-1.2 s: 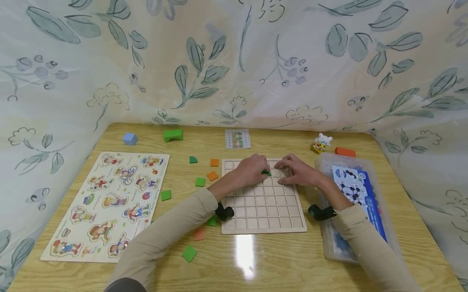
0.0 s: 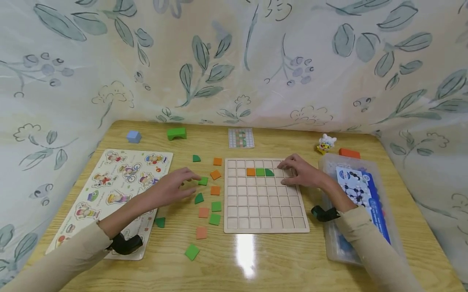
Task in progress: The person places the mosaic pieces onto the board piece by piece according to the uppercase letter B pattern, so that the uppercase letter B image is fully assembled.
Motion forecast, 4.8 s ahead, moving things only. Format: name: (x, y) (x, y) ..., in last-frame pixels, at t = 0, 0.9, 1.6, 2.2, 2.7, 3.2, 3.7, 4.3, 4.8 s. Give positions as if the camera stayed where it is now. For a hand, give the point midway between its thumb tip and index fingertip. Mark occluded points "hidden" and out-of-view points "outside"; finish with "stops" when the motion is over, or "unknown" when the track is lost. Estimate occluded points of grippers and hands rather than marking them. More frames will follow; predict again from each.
light green square tile: (203, 181) (204, 180) (204, 178) (205, 178) (227, 177) (248, 179) stops
left hand: (200, 186) (206, 179) (208, 180) (209, 180) (231, 179) (253, 181) stops

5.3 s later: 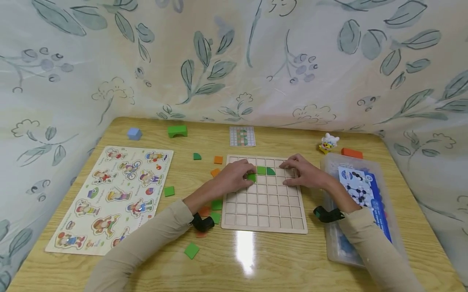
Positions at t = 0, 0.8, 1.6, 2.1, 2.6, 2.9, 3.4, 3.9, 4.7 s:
left hand: (256, 180) (257, 179) (257, 180) (257, 180) (254, 185) (243, 185) (204, 200) (199, 214) (201, 223)

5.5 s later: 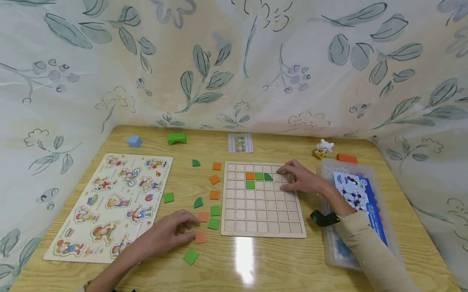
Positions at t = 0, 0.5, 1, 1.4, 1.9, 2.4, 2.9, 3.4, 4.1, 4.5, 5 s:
salmon orange square tile: (203, 217) (203, 217) (206, 217) (207, 219) (205, 215) (213, 216) (241, 201) (265, 187) (267, 183) stops
left hand: (199, 232) (201, 231) (206, 221) (210, 221) (209, 218) (221, 218) (246, 205) (272, 190) (274, 186) stops

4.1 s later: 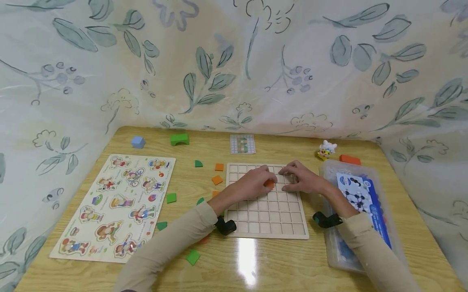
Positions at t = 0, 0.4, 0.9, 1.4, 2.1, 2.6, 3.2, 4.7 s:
left hand: (276, 187) (277, 187) (277, 188) (277, 189) (278, 191) (277, 191) (266, 212) (204, 238)

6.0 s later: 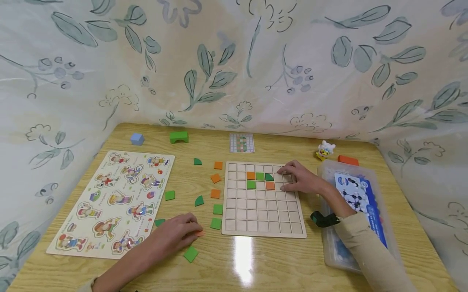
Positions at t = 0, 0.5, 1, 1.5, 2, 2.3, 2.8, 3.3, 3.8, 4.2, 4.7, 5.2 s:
salmon orange square tile: (199, 234) (201, 224) (202, 226) (204, 227) (243, 201) (252, 191) stops
left hand: (203, 235) (205, 222) (208, 225) (209, 229) (249, 206) (259, 195) (255, 197) (256, 198) (256, 198) (255, 200) (239, 192) (191, 201)

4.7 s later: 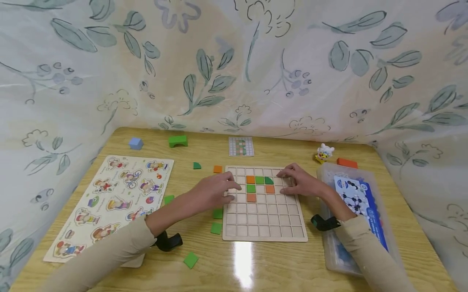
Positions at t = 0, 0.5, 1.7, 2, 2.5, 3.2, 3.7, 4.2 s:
light green square tile: (169, 199) hidden (169, 199) (169, 199) (171, 200) (214, 193) (258, 196) (263, 196)
left hand: (239, 196) (191, 205) (172, 203) (175, 202) (176, 202) (221, 199) (264, 202) (269, 201)

